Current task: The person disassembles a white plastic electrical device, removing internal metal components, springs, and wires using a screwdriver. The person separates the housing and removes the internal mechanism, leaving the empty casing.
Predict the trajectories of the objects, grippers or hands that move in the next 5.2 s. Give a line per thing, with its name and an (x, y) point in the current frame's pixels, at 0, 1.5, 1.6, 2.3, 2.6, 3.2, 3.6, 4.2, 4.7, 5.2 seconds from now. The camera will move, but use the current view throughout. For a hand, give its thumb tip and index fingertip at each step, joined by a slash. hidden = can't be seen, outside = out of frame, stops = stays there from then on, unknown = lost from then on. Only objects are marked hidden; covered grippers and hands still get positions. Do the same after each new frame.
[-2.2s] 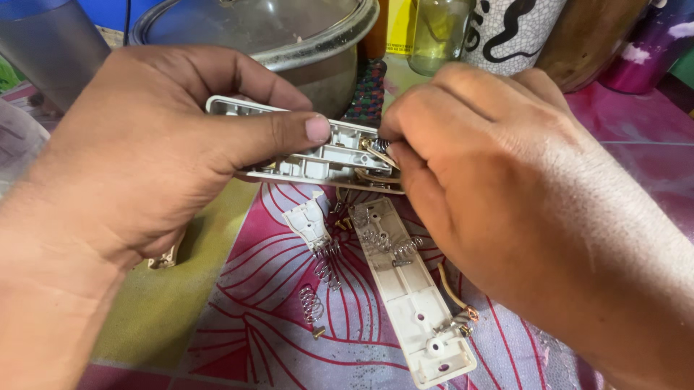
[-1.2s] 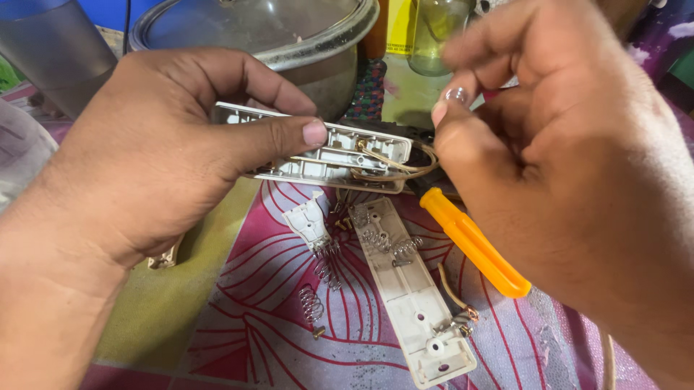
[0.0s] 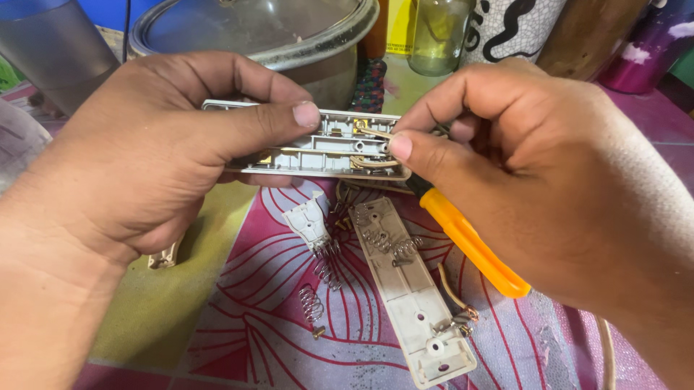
white power strip housing: (308, 142) (305, 136) (306, 136) (303, 131) (310, 142) (303, 129) (308, 139) (300, 120) (336, 131) (340, 134)
brass contact strips with beige cord: (317, 153) (320, 143) (320, 143) (321, 140) (332, 155) (324, 140) (332, 154) (323, 127) (345, 118) (348, 121)
small metal coil spring: (441, 131) hidden hidden hidden hidden hidden hidden (454, 149) hidden hidden
left hand: (296, 115)/(289, 121) (307, 111)/(288, 118) (306, 114)/(290, 121) (306, 113)/(284, 120) (333, 134)/(312, 116) (309, 123)/(290, 116) (327, 129)/(297, 112) (306, 110)/(282, 92) (333, 144)/(359, 97) (340, 151)/(372, 99)
right hand: (416, 154)/(413, 153) (394, 184)/(405, 147) (390, 183)/(402, 150) (393, 181)/(402, 158) (397, 202)/(409, 175) (398, 178)/(404, 149) (391, 199)/(404, 176) (383, 155)/(392, 167) (414, 116)/(416, 156) (410, 105)/(394, 153)

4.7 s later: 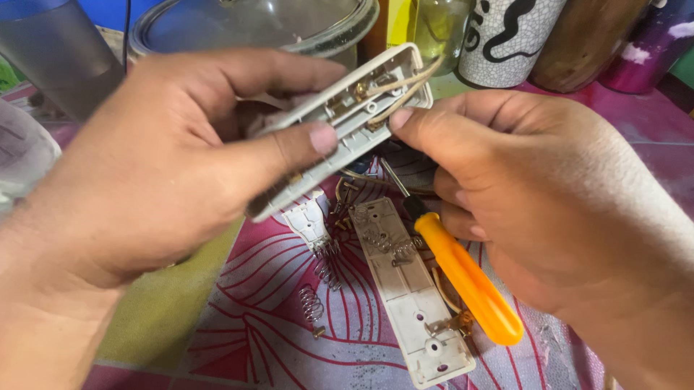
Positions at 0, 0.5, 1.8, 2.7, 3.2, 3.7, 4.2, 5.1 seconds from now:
white power strip housing: (336, 130) (340, 133) (338, 130) (334, 137) (326, 145) (324, 148) (322, 158) (294, 125)
brass contact strips with beige cord: (345, 117) (347, 120) (348, 140) (337, 172) (329, 177) (324, 177) (325, 188) (349, 227)
small metal coil spring: hidden hidden (474, 126) (480, 111) (398, 186) (330, 247) (345, 273) (345, 273)
left hand: (333, 143)/(359, 95) (339, 150)/(371, 98) (336, 148)/(360, 94) (327, 144)/(353, 82) (317, 141)/(358, 101) (327, 146)/(368, 129) (324, 142)/(365, 131) (268, 65)/(333, 104)
right hand: (414, 114)/(416, 155) (410, 104)/(394, 152) (424, 131)/(421, 149) (413, 138)/(441, 121) (400, 192)/(424, 190) (369, 257)/(365, 227) (387, 192)/(401, 171) (408, 162)/(442, 153)

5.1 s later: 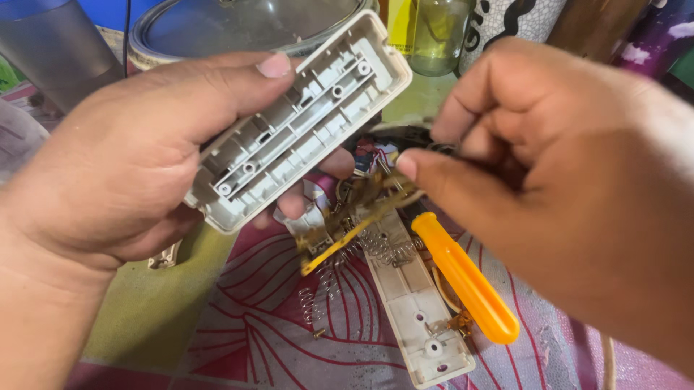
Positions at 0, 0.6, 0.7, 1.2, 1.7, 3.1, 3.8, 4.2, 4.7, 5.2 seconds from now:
white power strip housing: (298, 124) (309, 144) (310, 145) (300, 134) (299, 140) (313, 128) (317, 105) (329, 94) (330, 102) (319, 95)
orange-handled screwdriver: (450, 257) (450, 257) (450, 257) (471, 215) (510, 164) (485, 137) (493, 112) (446, 205) (482, 150) (498, 127)
brass contact strips with beige cord: (352, 225) (268, 319) stops
left hand: (273, 64)/(337, 102) (292, 90)/(337, 129) (290, 92)/(337, 133) (266, 81)/(332, 81) (276, 94)/(331, 112) (284, 79)/(345, 92) (267, 47)/(342, 47) (283, 50)/(340, 20) (294, 64)/(343, 27) (269, 39)/(326, 12)
right hand: (411, 161)/(445, 152) (413, 218)/(443, 201) (387, 220)/(418, 187) (454, 151)/(440, 129) (499, 74)/(414, 51) (366, 191)/(346, 177) (368, 174)/(355, 179) (349, 195)/(355, 187) (346, 201)/(357, 180) (354, 170)/(351, 164)

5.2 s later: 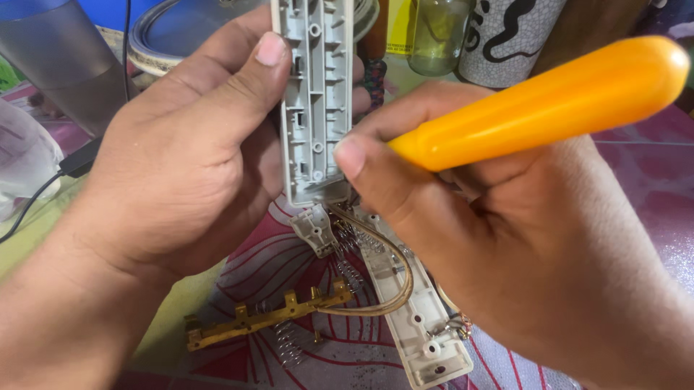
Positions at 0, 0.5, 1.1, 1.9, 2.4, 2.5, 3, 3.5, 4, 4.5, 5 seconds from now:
white power strip housing: (316, 92) (338, 144) (294, 153) (271, 182) (268, 188) (269, 188) (271, 195) (270, 191) (270, 191) (271, 190) (269, 195)
orange-handled screwdriver: (493, 121) (534, 81) (550, 73) (521, 93) (507, 117) (524, 76) (517, 102) (519, 110) (511, 117) (485, 59) (377, 203)
left hand: (265, 36)/(323, 9) (306, 94)/(363, 83) (284, 92)/(337, 118) (282, 128)/(314, 164) (281, 132)/(319, 168) (282, 136)/(320, 172) (286, 144)/(318, 179) (284, 139)/(309, 173) (284, 140)/(307, 171) (279, 135)/(319, 170) (271, 138)/(314, 176)
right hand: (350, 168)/(348, 162) (455, 91)/(416, 133) (479, 70)/(455, 80) (422, 105)/(413, 113) (399, 130)/(406, 92) (423, 91)/(431, 62) (403, 134)/(403, 130) (399, 130)/(410, 120) (392, 132)/(399, 112) (433, 100)/(442, 125) (393, 164)/(397, 152)

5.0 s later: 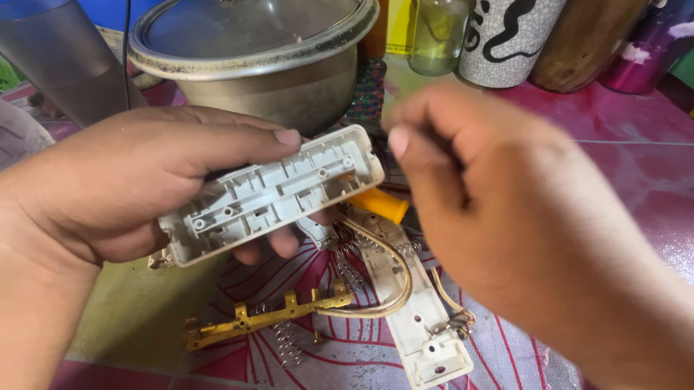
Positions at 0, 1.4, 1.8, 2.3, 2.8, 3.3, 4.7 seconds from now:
white power strip housing: (273, 195) (330, 239) (333, 234) (294, 207) (303, 129) (358, 135) (380, 133)
left hand: (275, 139)/(318, 176) (364, 167)/(342, 168) (358, 174)/(338, 180) (339, 125)/(380, 150) (330, 198)/(372, 141) (318, 182)/(354, 171) (332, 198)/(375, 145)
right hand: (396, 164)/(400, 152) (404, 154)/(391, 163) (409, 158)/(401, 174) (400, 143)/(395, 156) (386, 199)/(400, 189) (383, 201)/(375, 202) (393, 189)/(379, 142)

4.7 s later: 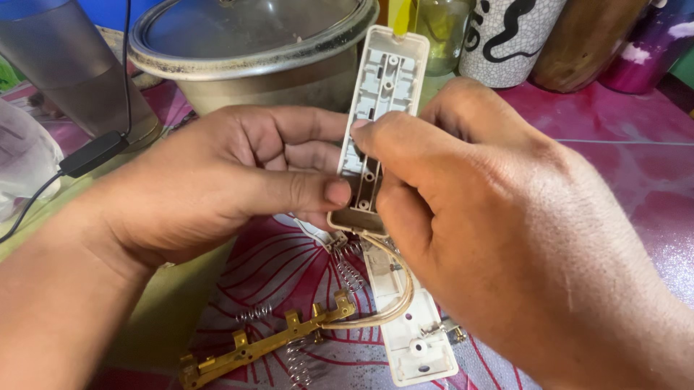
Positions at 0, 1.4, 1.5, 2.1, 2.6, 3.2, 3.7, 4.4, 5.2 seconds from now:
white power strip housing: (377, 130) (379, 129) (376, 113) (354, 116) (325, 130) (367, 161) (358, 155) (406, 125) (383, 132)
left hand: (328, 197)/(372, 142) (318, 180)/(355, 152) (310, 169)/(344, 139) (338, 135)/(366, 107) (310, 163)/(346, 70) (321, 176)/(343, 125) (262, 77)/(336, 110) (272, 98)/(326, 66) (261, 103)/(315, 115)
right hand: (391, 188)/(377, 139) (415, 113)/(433, 124) (428, 96)/(458, 100) (388, 149)/(390, 148) (377, 187)/(366, 147) (417, 150)/(399, 131) (429, 158)/(412, 123) (515, 84)/(462, 88) (479, 109)/(421, 165)

